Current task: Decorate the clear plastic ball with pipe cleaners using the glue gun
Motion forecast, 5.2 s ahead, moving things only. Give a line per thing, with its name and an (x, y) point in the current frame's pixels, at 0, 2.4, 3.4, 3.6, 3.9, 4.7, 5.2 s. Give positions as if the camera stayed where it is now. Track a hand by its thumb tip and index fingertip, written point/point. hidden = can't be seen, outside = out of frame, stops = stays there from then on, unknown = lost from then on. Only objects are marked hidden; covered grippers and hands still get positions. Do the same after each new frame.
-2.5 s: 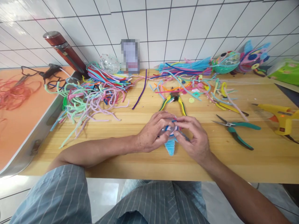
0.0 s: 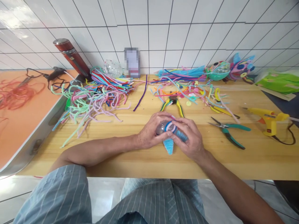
clear plastic ball with blue pipe-cleaner ears and eyes: (168, 128) (169, 121) (172, 122) (171, 122) (171, 123) (170, 121) (167, 114)
left hand: (170, 135)/(173, 122) (173, 132)/(169, 110) (169, 134)/(169, 111) (169, 134)/(169, 111) (169, 135)/(170, 111) (172, 138)/(166, 107) (170, 126)/(161, 105)
right hand: (171, 133)/(170, 122) (194, 120)/(198, 114) (181, 121)/(181, 117) (180, 123)/(181, 117) (179, 124)/(181, 116) (193, 125)/(187, 110) (177, 126)/(177, 113)

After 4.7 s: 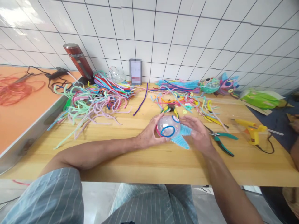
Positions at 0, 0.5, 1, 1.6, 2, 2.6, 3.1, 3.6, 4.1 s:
clear plastic ball with blue pipe-cleaner ears and eyes: (169, 126) (166, 120) (171, 128) (169, 127) (168, 127) (168, 128) (168, 127) (162, 107) (173, 109)
left hand: (169, 143)/(165, 113) (169, 131)/(161, 111) (170, 143)/(166, 114) (169, 140)/(162, 116) (169, 140)/(163, 116) (170, 141)/(164, 119) (170, 138)/(163, 120) (165, 118)/(155, 105) (177, 117)/(169, 106)
right hand: (189, 131)/(184, 117) (174, 131)/(175, 120) (183, 127)/(181, 118) (177, 131)/(176, 125) (176, 132)/(175, 125) (177, 132)/(175, 125) (172, 134)/(178, 119) (180, 121)/(181, 117) (178, 122)/(176, 118)

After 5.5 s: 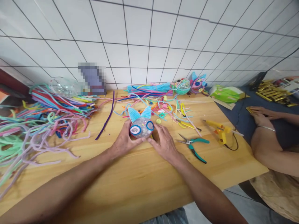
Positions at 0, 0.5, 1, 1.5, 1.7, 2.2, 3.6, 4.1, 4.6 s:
clear plastic ball with blue pipe-cleaner ears and eyes: (142, 128) (143, 127) (145, 128) (141, 125) (144, 131) (142, 128) (146, 135) stops
long pale pink pipe cleaner: (193, 125) (190, 121) (187, 117) (186, 105) (161, 105) (155, 117) (160, 136) (159, 132) (157, 131)
left hand: (145, 138)/(136, 120) (147, 137)/(138, 121) (150, 140)/(141, 121) (140, 136)/(139, 117) (133, 133)/(142, 118) (143, 137)/(139, 116) (150, 150)/(149, 126) (148, 148)/(149, 126) (144, 144)/(149, 126)
right hand: (148, 138)/(150, 123) (176, 120)/(176, 117) (190, 121)/(190, 124) (186, 115)/(186, 114) (164, 120)/(162, 117) (146, 134)/(152, 123) (161, 133)/(158, 133) (158, 129)/(158, 130) (153, 131)/(154, 132)

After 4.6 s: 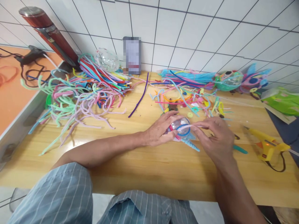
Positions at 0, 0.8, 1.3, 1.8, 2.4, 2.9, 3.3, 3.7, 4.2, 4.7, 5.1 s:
long pale pink pipe cleaner: (192, 126) (191, 124) (197, 142) stops
yellow hot glue gun: (270, 146) (270, 146) (270, 146) (267, 137) (221, 140) (211, 141) stops
left hand: (178, 135)/(184, 118) (176, 135)/(182, 118) (175, 142)/(180, 118) (179, 145)/(180, 114) (180, 143)/(181, 114) stops
right hand: (192, 124)/(191, 126) (196, 124)/(193, 127) (254, 143)/(258, 153) (251, 135)/(256, 143) (207, 141)/(206, 138) (207, 142)/(204, 140) (209, 144)/(206, 143) (210, 144)/(208, 145) stops

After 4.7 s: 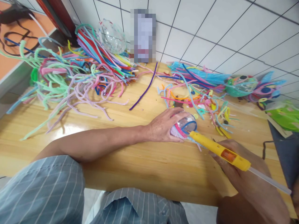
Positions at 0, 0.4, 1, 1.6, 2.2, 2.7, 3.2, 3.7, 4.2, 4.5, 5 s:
long pale pink pipe cleaner: (198, 146) (198, 146) (198, 146) (198, 146) (198, 146) (198, 146) (219, 134) (243, 122) (245, 134) (242, 135) (251, 140)
yellow hot glue gun: (221, 152) (222, 152) (221, 152) (223, 151) outside (269, 151) (274, 157) stops
right hand: (217, 150)/(215, 152) (217, 151)/(215, 153) (216, 151)/(216, 152) (217, 150)/(216, 151) (282, 151)/(284, 154) (258, 156)/(263, 162) (199, 141)/(198, 141) (229, 136)/(232, 136) (204, 132)/(209, 133) (196, 133)/(197, 133) (193, 131)/(194, 132)

